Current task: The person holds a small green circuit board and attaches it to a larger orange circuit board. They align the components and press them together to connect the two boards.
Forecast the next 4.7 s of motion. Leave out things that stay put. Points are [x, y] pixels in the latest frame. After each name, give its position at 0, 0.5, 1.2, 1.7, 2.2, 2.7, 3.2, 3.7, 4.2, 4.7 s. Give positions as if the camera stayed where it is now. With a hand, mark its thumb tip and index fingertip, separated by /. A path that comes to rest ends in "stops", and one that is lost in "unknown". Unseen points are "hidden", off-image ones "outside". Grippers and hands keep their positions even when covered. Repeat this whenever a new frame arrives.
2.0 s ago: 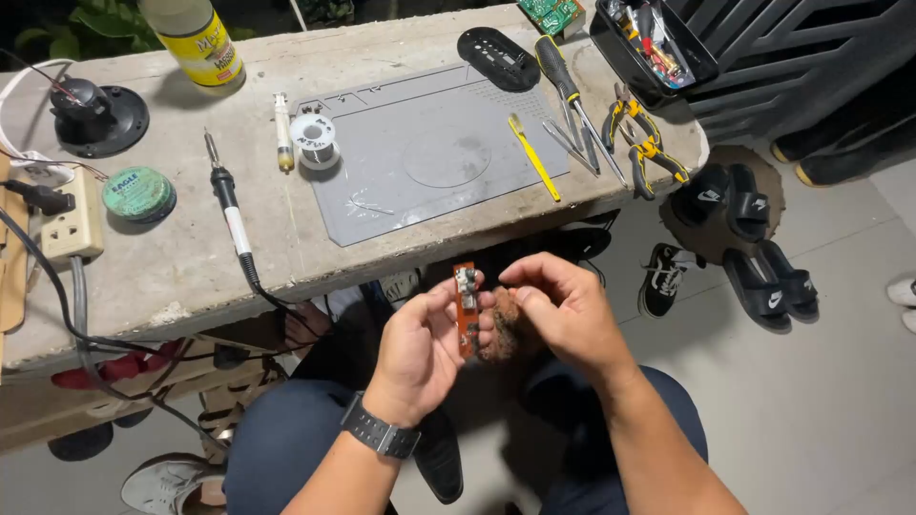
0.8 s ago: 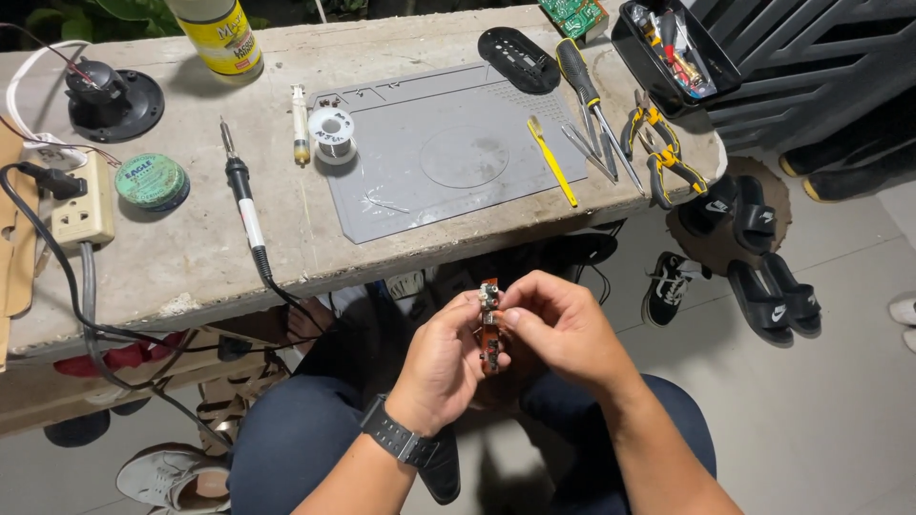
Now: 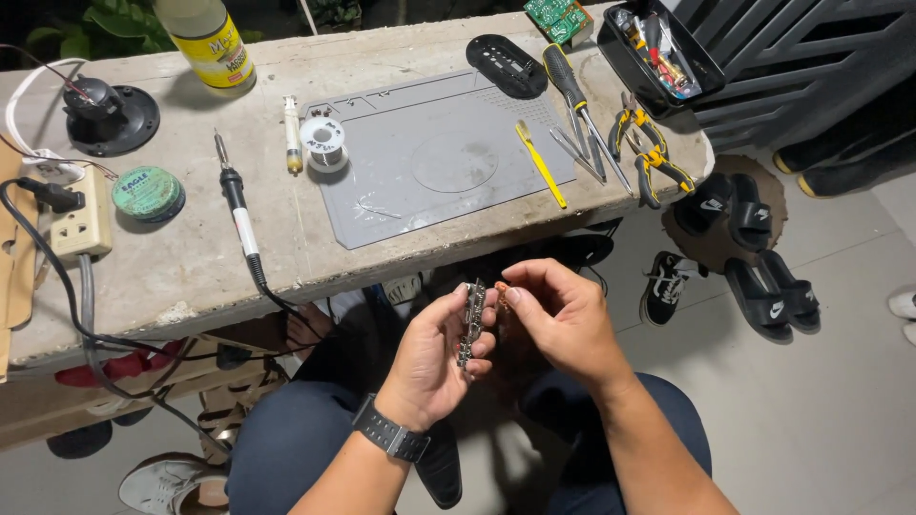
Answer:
small narrow green and orange circuit board: [471, 323] [464, 326] [468, 327] [473, 324] [462, 324] [464, 325] [473, 334] [475, 331] [475, 342] [475, 327]
orange-brown cleaning rag: [510, 340] [497, 366] [503, 359] [511, 343] [504, 351] [510, 340] [536, 309] [518, 307] [518, 344] [529, 333]
left hand: [464, 284]/[500, 291] [454, 283]/[487, 300] [458, 289]/[485, 297] [460, 288]/[492, 288] [450, 283]/[487, 294] [450, 281]/[498, 292] [462, 292]/[520, 303] [461, 277]/[500, 306] [458, 283]/[501, 322] [463, 286]/[496, 296]
right hand: [507, 291]/[501, 276] [471, 324]/[461, 324] [482, 296]/[473, 293] [500, 278]/[491, 270] [492, 292]/[485, 290] [498, 287]/[493, 271] [550, 244]/[544, 240] [531, 255]/[522, 244] [496, 305]/[490, 297] [541, 259]/[526, 251]

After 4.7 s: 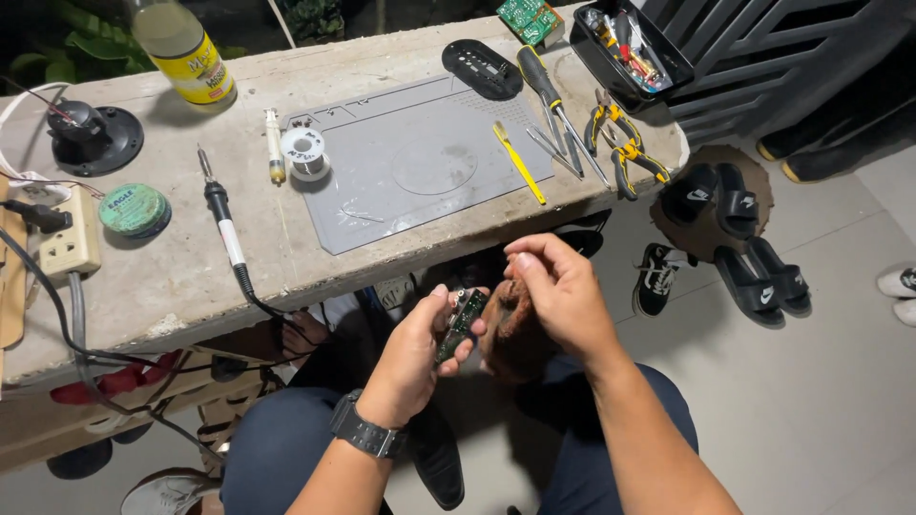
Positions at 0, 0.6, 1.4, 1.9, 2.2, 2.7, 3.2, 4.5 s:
small narrow green and orange circuit board: [459, 326] [458, 325] [445, 318] [435, 314] [429, 309] [432, 324] [428, 325] [382, 307]
orange-brown cleaning rag: [512, 329] [488, 357] [475, 374] [462, 382] [474, 380] [467, 359] [453, 392] [477, 351]
left hand: [445, 286]/[480, 294] [457, 302]/[477, 287] [433, 282]/[445, 270] [424, 277]/[434, 268] [405, 274]/[432, 261] [416, 270]/[443, 276] [414, 272]/[443, 281] [352, 263]/[388, 262]
right hand: [520, 256]/[506, 248] [473, 289]/[467, 284] [458, 329]/[452, 326] [447, 373]/[445, 372] [473, 315]/[464, 310] [451, 317]/[445, 312] [442, 331]/[438, 325] [501, 308]/[493, 306]

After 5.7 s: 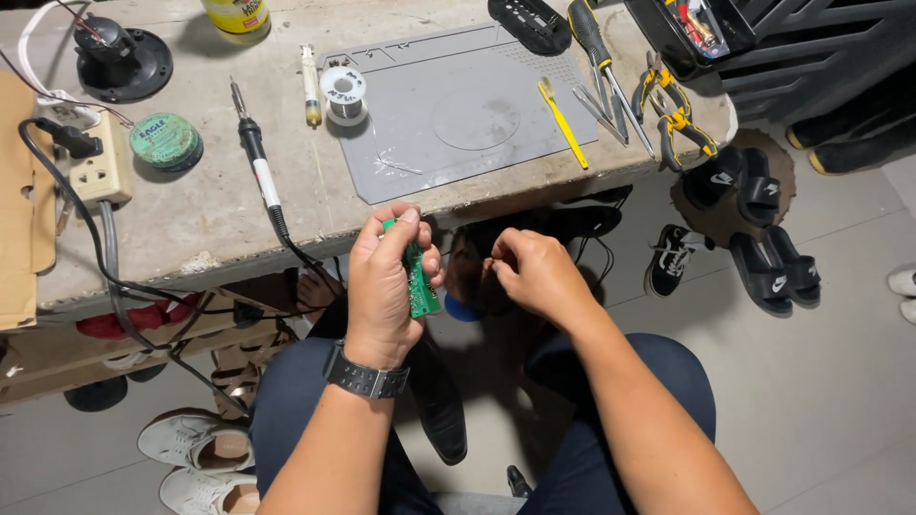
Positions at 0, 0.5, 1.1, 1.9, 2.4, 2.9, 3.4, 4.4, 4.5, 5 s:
small narrow green and orange circuit board: [414, 272] [455, 255] [489, 248] [499, 225] [487, 236] [485, 244] [486, 242] [488, 241] [491, 234] [516, 232]
orange-brown cleaning rag: [472, 272] [464, 290] stops
left hand: [413, 211]/[411, 210] [434, 233]/[422, 201] [452, 217]/[439, 190] [409, 252]/[421, 223] [459, 230]/[456, 203] [453, 226]/[448, 205] [453, 235]/[448, 196] [448, 238]/[447, 198] [451, 237]/[446, 197] [429, 212]/[436, 243]
right hand: [497, 266]/[498, 258] [505, 233]/[491, 244] [495, 262]/[491, 234] [536, 230]/[523, 217] [525, 235]/[509, 225] [511, 252]/[502, 239] [513, 251]/[506, 235] [520, 251]/[510, 234] [531, 235]/[521, 227] [551, 221]/[537, 229]

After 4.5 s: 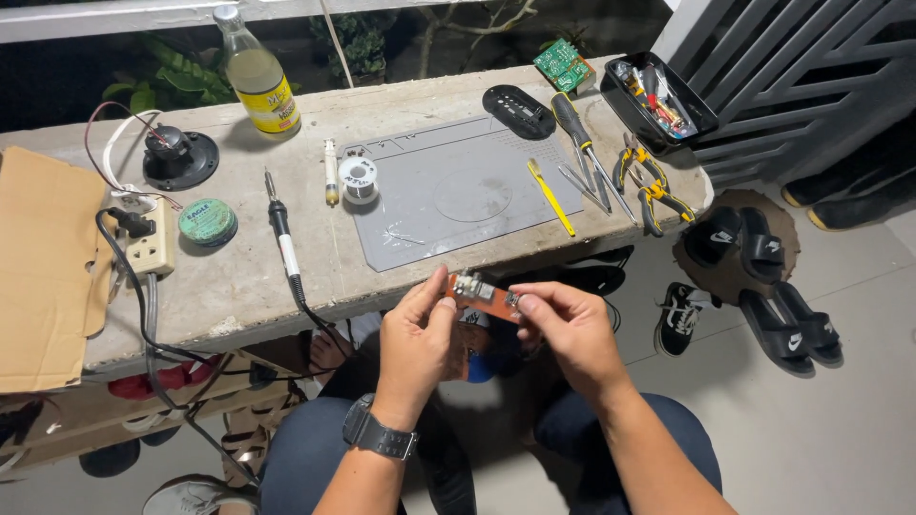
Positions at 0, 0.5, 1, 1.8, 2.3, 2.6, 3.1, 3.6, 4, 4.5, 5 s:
small narrow green and orange circuit board: [485, 298] [510, 294] [501, 309] [499, 305] [512, 300] [505, 308] [492, 298] [496, 295] [500, 299] [530, 260] [498, 214]
left hand: [448, 300]/[444, 265] [428, 278]/[434, 307] [464, 302]/[471, 295] [442, 299]/[449, 298] [439, 281]/[446, 300] [460, 299]/[464, 284] [458, 305]/[456, 272] [466, 312]/[462, 279] [485, 314]/[472, 288] [508, 265]/[497, 242] [451, 209]/[455, 194]
right hand: [522, 298]/[513, 291] [541, 284]/[530, 292] [527, 291]/[518, 295] [534, 290]/[521, 292] [545, 281]/[529, 286] [536, 284]/[522, 295] [527, 293]/[518, 280] [529, 297]/[520, 280] [527, 290]/[518, 274] [552, 258]/[548, 245] [518, 218]/[519, 206]

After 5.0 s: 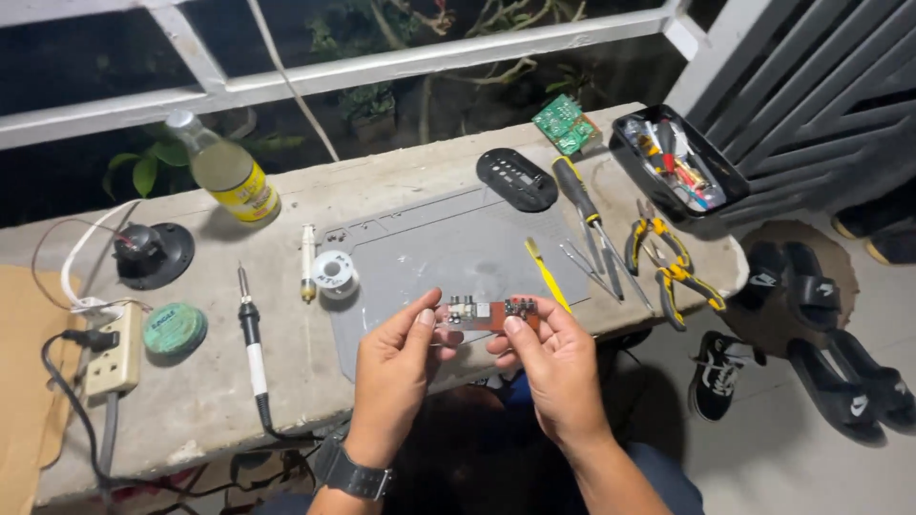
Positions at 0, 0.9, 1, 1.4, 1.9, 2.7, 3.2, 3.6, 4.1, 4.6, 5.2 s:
small narrow green and orange circuit board: [487, 315] [457, 324] [451, 321] [439, 319] [427, 304] [430, 302] [392, 294] [375, 305] [378, 302] [389, 300] [391, 304]
larger circuit board with heatsink: [565, 124] [565, 124] [565, 124] [565, 124] [559, 119] [553, 112] [476, 255] [454, 284] [448, 297] [451, 307] [456, 311]
left hand: [432, 315]/[440, 291] [410, 321]/[425, 303] [417, 327]/[417, 300] [437, 332]/[446, 305] [422, 308]/[439, 298] [417, 300]/[443, 291] [380, 294]/[404, 289] [363, 311]/[366, 282] [370, 304]/[383, 276] [395, 307]/[393, 275] [410, 318]/[398, 286]
right hand: [509, 320]/[511, 302] [478, 333]/[490, 296] [473, 333]/[485, 297] [459, 346]/[471, 316] [553, 150]/[561, 132] [552, 132]/[565, 106] [483, 279]/[495, 202] [454, 317]/[489, 251] [461, 340]/[478, 260] [459, 351]/[474, 290] [462, 348]/[477, 302]

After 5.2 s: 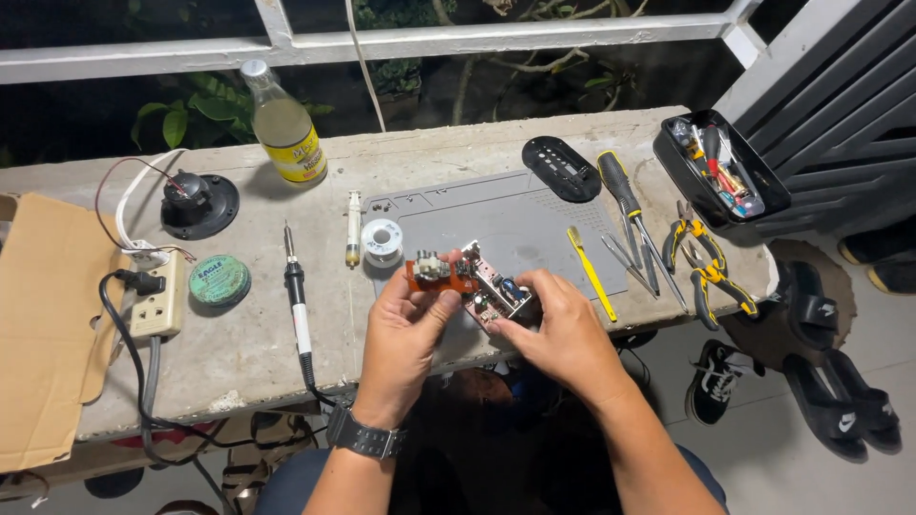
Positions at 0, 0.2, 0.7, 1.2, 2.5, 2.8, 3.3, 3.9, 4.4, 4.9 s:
small narrow green and orange circuit board: [441, 275] [443, 275] [460, 280] [472, 291] [469, 293] [476, 295] [483, 297] stops
larger circuit board with heatsink: [497, 290] [490, 288] [486, 288] [481, 307] stops
left hand: [461, 291]/[449, 258] [463, 288]/[449, 255] [477, 287]/[474, 258] [461, 288]/[479, 282] [450, 281]/[479, 295] [459, 283]/[476, 284] stops
right hand: [498, 328]/[517, 284] [512, 322]/[520, 286] [521, 283]/[509, 278] [493, 296]/[487, 284] [501, 294]/[501, 274] [497, 292]/[505, 271] [502, 291]/[496, 282] [500, 295]/[491, 287] stops

